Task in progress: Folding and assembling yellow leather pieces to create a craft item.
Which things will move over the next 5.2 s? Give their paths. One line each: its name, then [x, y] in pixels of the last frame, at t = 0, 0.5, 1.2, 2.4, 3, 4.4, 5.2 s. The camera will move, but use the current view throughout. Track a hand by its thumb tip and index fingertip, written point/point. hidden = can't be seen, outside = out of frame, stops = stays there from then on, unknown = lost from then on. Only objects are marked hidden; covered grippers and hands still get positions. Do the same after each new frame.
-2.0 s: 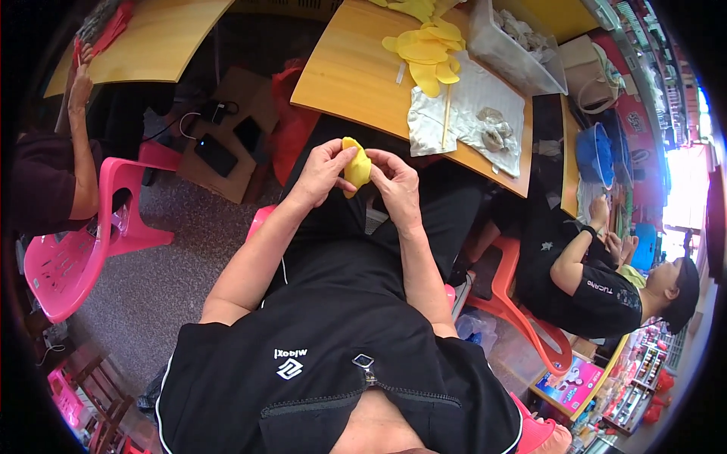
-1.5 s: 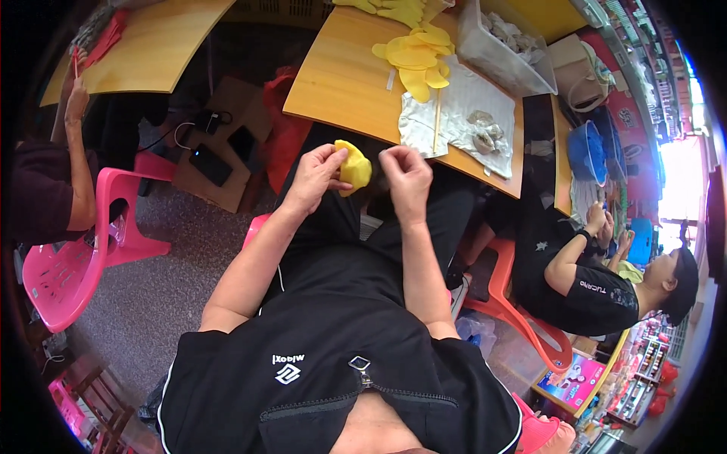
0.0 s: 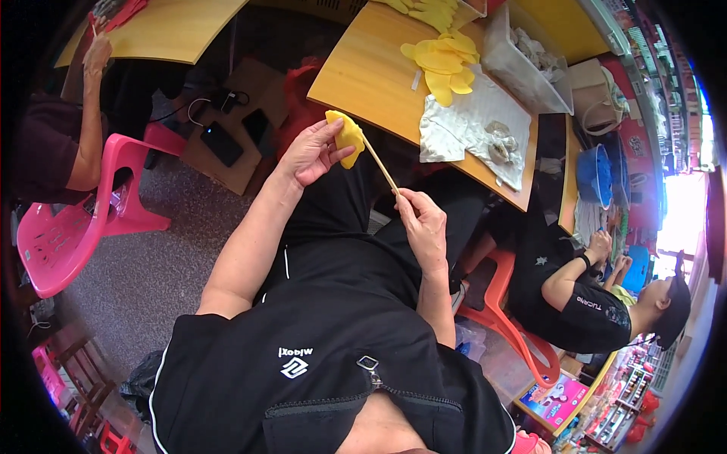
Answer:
yellow leather piece: [349, 138] [358, 150] [360, 153] [361, 155] [361, 155] [370, 146] [385, 143]
wooden stick: [381, 166] [382, 179] [378, 182] [373, 184] [375, 184] [388, 178] [400, 165]
left hand: [336, 120]/[346, 120] [357, 139]/[362, 141] [355, 134]/[366, 144] [361, 137]/[371, 145] [357, 130]/[372, 138] [348, 127]/[352, 130] [364, 155]/[365, 152]
right hand: [401, 197]/[398, 191] [399, 198]/[399, 192] [387, 197]/[377, 197] [382, 198]/[372, 197] [384, 196]/[372, 197] [397, 194]/[395, 188] [402, 181]/[390, 177]

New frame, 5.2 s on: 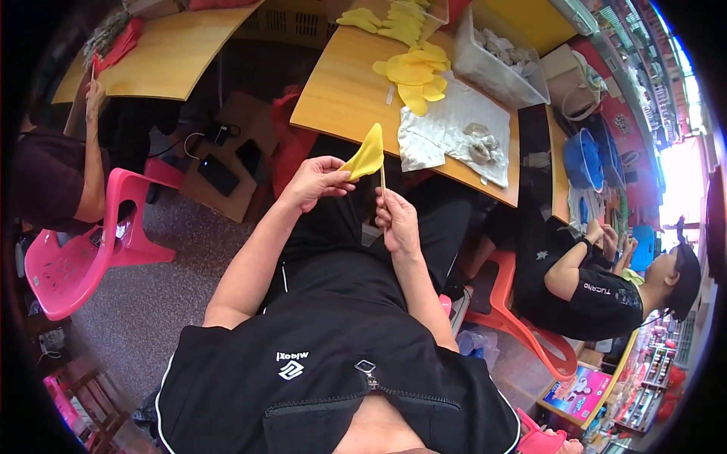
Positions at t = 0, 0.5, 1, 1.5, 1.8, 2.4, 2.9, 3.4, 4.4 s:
yellow leather piece: [367, 157] [342, 164] [345, 166] [347, 171] [354, 165] [352, 167] [350, 167] [346, 171] [352, 168]
wooden stick: [383, 176] [357, 187] [360, 192] stops
left hand: [347, 170]/[349, 168] [334, 143]/[345, 140] [337, 147]/[350, 150] [335, 149]/[351, 149] [341, 141]/[356, 142] [348, 149]/[356, 149] [347, 154]/[354, 148] [343, 152]/[351, 153] [342, 140]/[351, 142]
right hand: [387, 191]/[376, 189] [368, 203]/[357, 202] [372, 204]/[361, 205] [366, 203]/[356, 208] [371, 203]/[361, 214] stops

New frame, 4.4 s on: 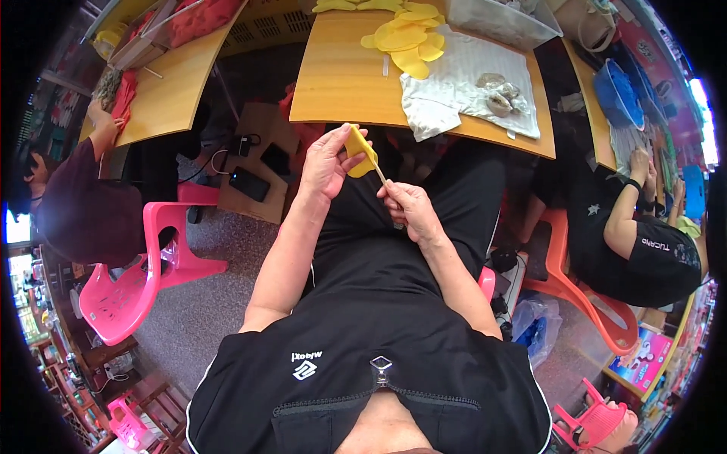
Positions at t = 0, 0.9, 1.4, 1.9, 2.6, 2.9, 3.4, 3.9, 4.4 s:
yellow leather piece: [360, 151] [367, 150] [352, 150] [347, 145] [346, 143] [350, 140] [349, 141] [390, 170] [394, 180]
wooden stick: [381, 175] [386, 173] [394, 172] [429, 91] stops
crumpled beige plastic bag: [490, 81] [490, 81] [490, 81] [490, 81] [487, 81] [487, 75] [482, 40] [383, 138] [380, 144]
left hand: [341, 126]/[354, 125] [359, 143]/[366, 144] [343, 137]/[350, 137] [334, 140]/[343, 136] [333, 137]/[343, 134] [336, 134]/[347, 132] [336, 133]/[346, 132] [379, 162]/[391, 164] [388, 174]/[396, 178]
right hand: [390, 182]/[383, 198] [395, 181]/[387, 195] [416, 187]/[410, 195] [467, 81]/[468, 71] [488, 82]/[492, 78] [490, 79]/[492, 73] [504, 45]/[497, 42] [397, 146]/[399, 130] [402, 155]/[401, 131]

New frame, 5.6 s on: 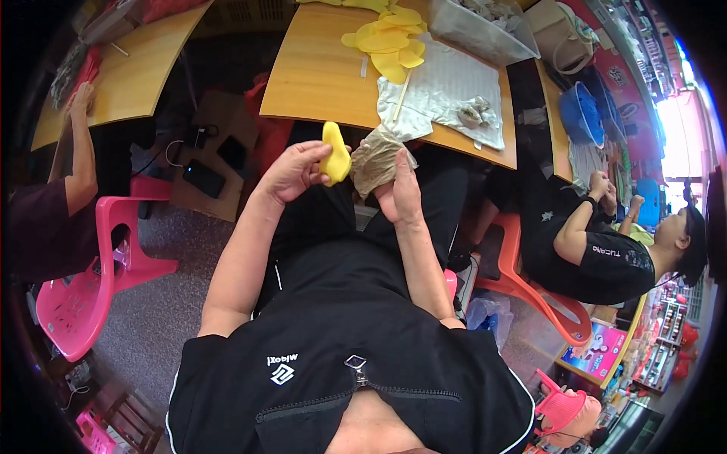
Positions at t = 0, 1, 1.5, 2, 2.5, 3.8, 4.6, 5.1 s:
yellow leather piece: [335, 154] [337, 150] [342, 155] [347, 161] [354, 168] [344, 149] [360, 151] [360, 153]
crumpled beige plastic bag: [377, 161] [377, 168] [377, 171] [380, 170] [378, 172] [369, 176] [378, 169] [377, 168]
left hand: [330, 144]/[341, 147] [328, 142]/[337, 145] [336, 148]/[343, 153] [344, 155]/[338, 152] [351, 165]/[351, 165] [348, 166]/[346, 162] [352, 166]/[350, 164] [356, 163]/[356, 164]
right hand: [404, 149]/[379, 138] [360, 171]/[361, 162] [361, 171]/[361, 163] [361, 171]/[364, 163] [362, 171]/[362, 163] [353, 172]/[355, 165] [364, 168]/[363, 165] [367, 170]/[371, 165]

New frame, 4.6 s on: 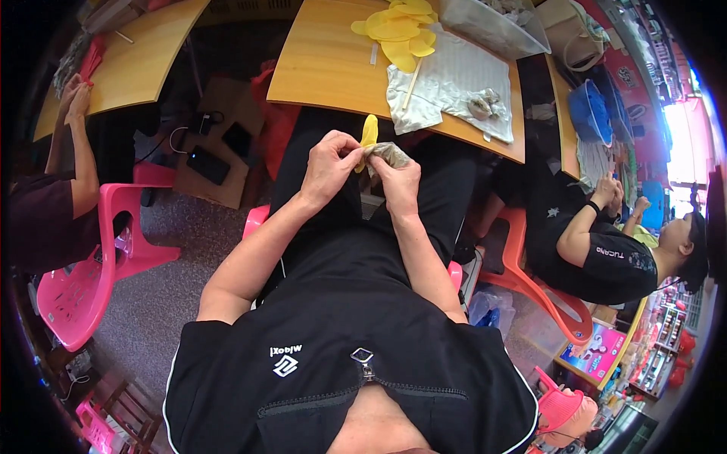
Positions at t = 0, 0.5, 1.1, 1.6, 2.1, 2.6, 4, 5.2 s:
yellow leather piece: [368, 137] [368, 140] [373, 144] [364, 152] [361, 147] [358, 146] [352, 157] [368, 157]
crumpled beige plastic bag: [386, 157] [385, 155] [392, 158] [384, 164] [373, 177] [366, 179] [365, 182] [360, 190]
left hand: [360, 152]/[358, 150] [364, 150]/[363, 151] [373, 156]/[371, 144] [368, 159]/[368, 147] [365, 155]/[364, 143] [362, 154]/[362, 143] [363, 168]/[365, 161] [370, 167]/[373, 180]

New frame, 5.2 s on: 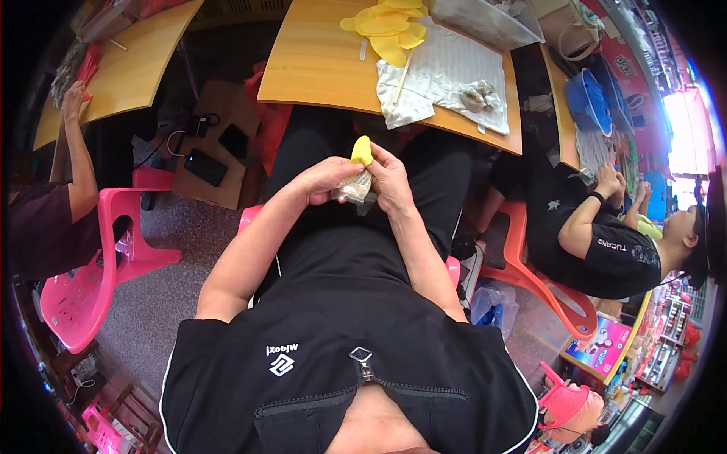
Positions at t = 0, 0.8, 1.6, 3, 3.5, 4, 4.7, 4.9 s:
yellow leather piece: [361, 154] [359, 156] [345, 151] [341, 145] [344, 147] [342, 145] [348, 144] [352, 142]
crumpled beige plastic bag: [354, 187] [361, 193] [364, 176] [353, 181] [356, 181] stops
left hand: [363, 164]/[367, 177] [365, 163]/[369, 177] [352, 142]/[358, 153] [343, 136]/[348, 130] [347, 136]/[354, 130] [348, 138]/[356, 135] [352, 146]/[358, 144] [355, 149]/[358, 146]
right hand: [366, 154]/[364, 141] [362, 159]/[362, 144] [367, 155]/[359, 149] [354, 161]/[344, 145] [359, 161]/[347, 148] [358, 162]/[349, 149] [367, 156]/[355, 150] [364, 156]/[354, 146]

